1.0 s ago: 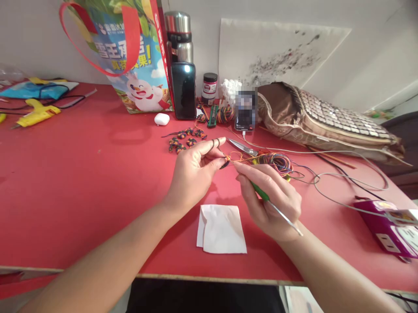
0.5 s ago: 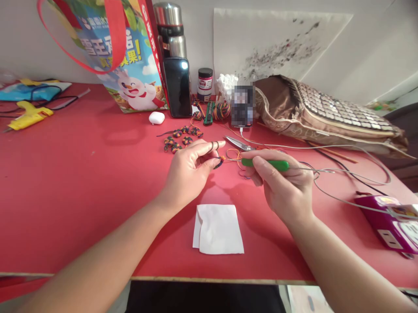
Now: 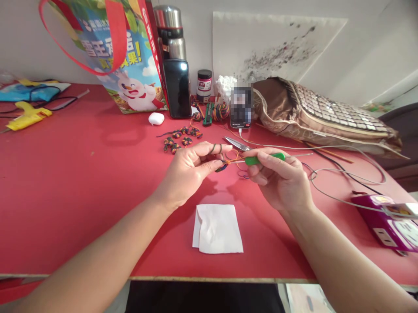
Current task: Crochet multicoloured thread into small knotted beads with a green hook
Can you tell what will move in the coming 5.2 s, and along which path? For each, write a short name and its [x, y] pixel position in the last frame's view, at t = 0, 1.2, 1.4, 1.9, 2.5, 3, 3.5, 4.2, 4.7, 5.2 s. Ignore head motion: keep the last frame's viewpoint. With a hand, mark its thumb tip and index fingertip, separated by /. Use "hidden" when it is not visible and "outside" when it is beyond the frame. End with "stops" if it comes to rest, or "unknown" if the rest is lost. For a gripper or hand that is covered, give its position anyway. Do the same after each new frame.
green crochet hook: [263, 159] [258, 162] [262, 161] [259, 163] [260, 164] [251, 177] [248, 177] [252, 167] [253, 164] [260, 164]
left hand: [229, 163]/[234, 151] [235, 162]/[228, 143] [232, 160]/[225, 137] [228, 159]/[226, 138] [229, 154]/[226, 147] [236, 157]/[230, 156] [231, 154]/[221, 136] [229, 155]/[222, 138] [228, 154]/[221, 135] [225, 158]/[220, 135]
right hand: [255, 154]/[249, 154] [254, 155]/[243, 151] [256, 156]/[246, 151] [251, 159]/[243, 152] [252, 161]/[243, 153] [239, 172]/[228, 160] [240, 175]/[231, 155] [247, 162]/[238, 151] [251, 158]/[242, 150] [256, 156]/[247, 151]

